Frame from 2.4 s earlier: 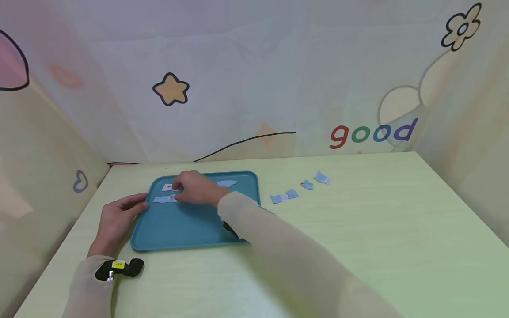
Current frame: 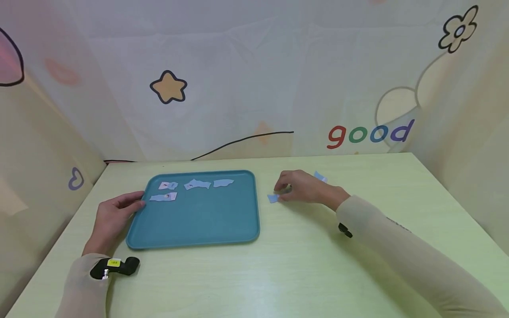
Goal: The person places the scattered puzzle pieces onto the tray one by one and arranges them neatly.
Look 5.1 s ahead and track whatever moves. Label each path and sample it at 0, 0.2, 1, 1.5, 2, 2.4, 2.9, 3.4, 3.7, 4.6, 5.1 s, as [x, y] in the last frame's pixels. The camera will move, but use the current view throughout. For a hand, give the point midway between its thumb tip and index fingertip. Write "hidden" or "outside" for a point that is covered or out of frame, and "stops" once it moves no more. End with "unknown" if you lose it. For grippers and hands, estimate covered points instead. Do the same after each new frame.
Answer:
blue and pink rectangular puzzle piece: [276, 198] [275, 198] [273, 196] [271, 188] [245, 183] [220, 185] [202, 187] [196, 188] [194, 192] [195, 197] [195, 196]
right hand: [278, 195] [278, 195] [277, 195] [274, 187] [252, 184] [229, 186] [212, 187] [206, 187] [204, 189] [205, 191] [222, 183]

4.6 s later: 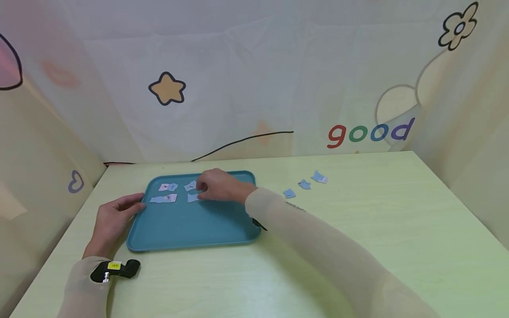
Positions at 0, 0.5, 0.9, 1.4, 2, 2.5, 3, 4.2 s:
right hand: [205, 192] [222, 184] [247, 176] [280, 165] [307, 161] [314, 167] [317, 174] [318, 177]

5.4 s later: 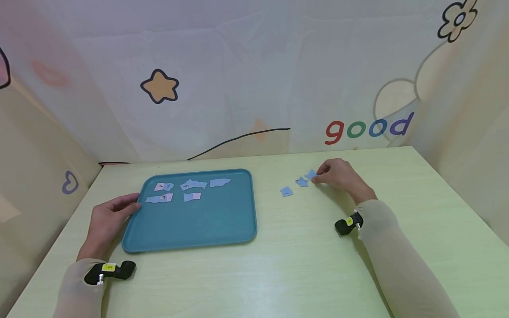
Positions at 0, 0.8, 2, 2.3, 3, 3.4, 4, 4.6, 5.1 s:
jagged blue puzzle piece with pink edge: [312, 176] [315, 175] [314, 176] [308, 171] [268, 170] [240, 176] [221, 188] [215, 196] [215, 195]
right hand: [314, 177] [315, 176] [315, 177] [310, 173] [274, 173] [249, 178] [230, 187] [223, 193] [223, 192]

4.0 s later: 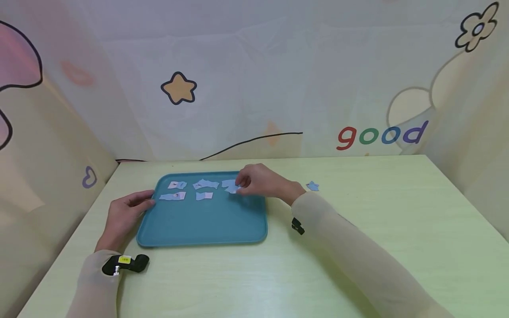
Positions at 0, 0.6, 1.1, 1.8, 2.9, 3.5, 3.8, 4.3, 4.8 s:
small square blue puzzle piece: [297, 195] [297, 195] [297, 195] [297, 195] [296, 194] [296, 195] [291, 192] [274, 185] [252, 192]
right hand: [241, 188] [234, 194] [235, 192] [267, 184] [297, 192] [297, 194] [293, 191] [275, 185] [256, 190]

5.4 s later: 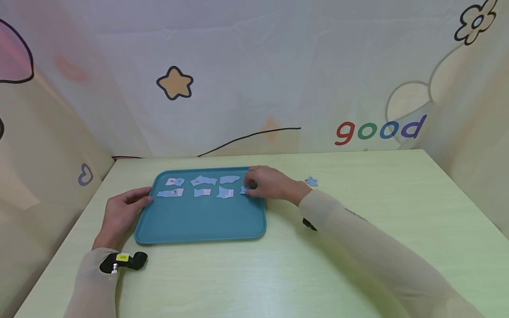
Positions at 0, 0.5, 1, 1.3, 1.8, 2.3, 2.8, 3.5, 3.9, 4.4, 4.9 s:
small star-like blue puzzle piece: [311, 182] [311, 182] hidden hidden hidden [310, 180] [312, 178] [309, 180] [298, 177] [270, 172] [252, 174]
right hand: [249, 189] [248, 191] [255, 185] [272, 179] [299, 176] [309, 180] [311, 180] [309, 180] [298, 178] [272, 173] [255, 174]

